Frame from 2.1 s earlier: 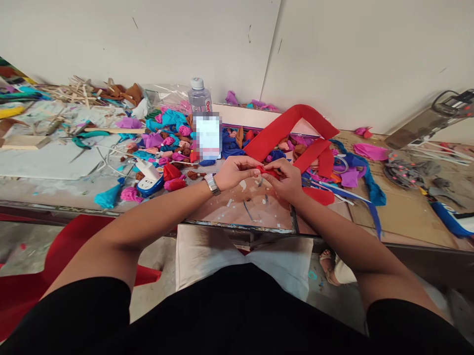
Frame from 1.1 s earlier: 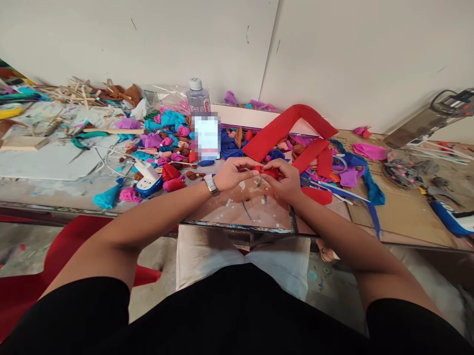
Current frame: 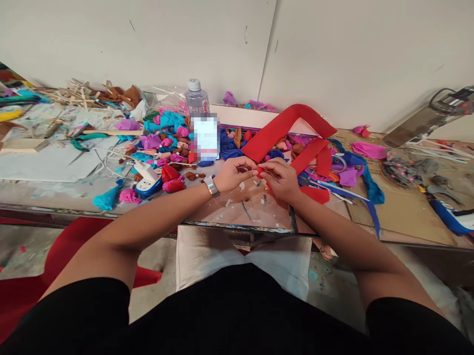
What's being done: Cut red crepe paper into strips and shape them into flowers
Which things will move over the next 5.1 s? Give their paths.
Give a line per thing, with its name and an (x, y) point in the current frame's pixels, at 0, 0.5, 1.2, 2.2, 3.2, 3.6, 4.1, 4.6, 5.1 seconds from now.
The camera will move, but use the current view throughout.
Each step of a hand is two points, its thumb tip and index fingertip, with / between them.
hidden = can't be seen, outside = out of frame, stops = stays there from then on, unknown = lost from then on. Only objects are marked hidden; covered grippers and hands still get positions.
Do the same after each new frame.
right hand: (260, 174)/(258, 167) (259, 175)/(258, 168) (260, 178)/(263, 174) (259, 174)/(258, 167) (259, 176)/(262, 173) (259, 175)/(262, 176) (258, 177)/(261, 177) (260, 175)/(263, 171) (259, 176)/(260, 168)

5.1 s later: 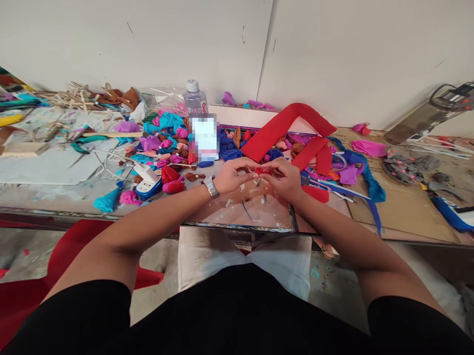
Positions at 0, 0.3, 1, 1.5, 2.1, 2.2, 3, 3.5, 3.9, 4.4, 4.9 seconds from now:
left hand: (259, 177)/(260, 170) (259, 173)/(261, 167) (260, 177)/(264, 173) (260, 176)/(260, 172) (256, 167)/(257, 167) (256, 165)/(257, 167) (256, 165)/(254, 168) (256, 163)/(253, 168) (256, 167)/(256, 169) (257, 170)/(259, 170) (259, 172)/(260, 169)

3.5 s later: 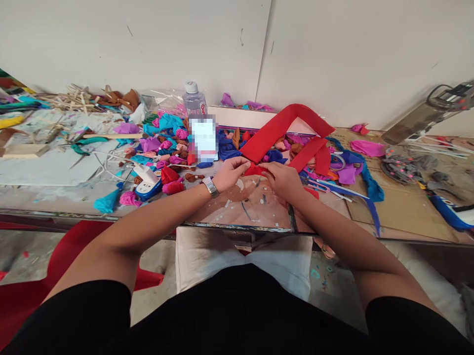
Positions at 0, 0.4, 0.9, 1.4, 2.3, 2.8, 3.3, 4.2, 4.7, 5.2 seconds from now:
left hand: (254, 163)/(252, 168) (254, 167)/(255, 169) (256, 171)/(258, 170) (258, 172)/(259, 169) (258, 175)/(264, 173) (257, 171)/(261, 173) (257, 174)/(263, 176) (256, 174)/(257, 167) stops
right hand: (263, 172)/(257, 167) (258, 174)/(257, 171) (258, 174)/(259, 175) (257, 175)/(258, 172) (255, 176)/(259, 174) (256, 177)/(257, 175) (255, 178)/(256, 173) (255, 179)/(258, 171) (256, 179)/(262, 174) (258, 176)/(261, 174)

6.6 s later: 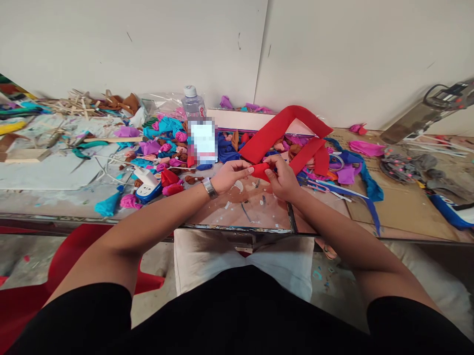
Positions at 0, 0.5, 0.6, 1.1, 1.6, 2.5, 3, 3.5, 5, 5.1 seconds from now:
short red crepe paper strip: (260, 172) (257, 175) (257, 175) (256, 175) (254, 179) stops
right hand: (266, 169)/(264, 164) (258, 176)/(261, 170) (256, 178)/(259, 173) (254, 183)/(258, 171) (258, 175)/(260, 175) stops

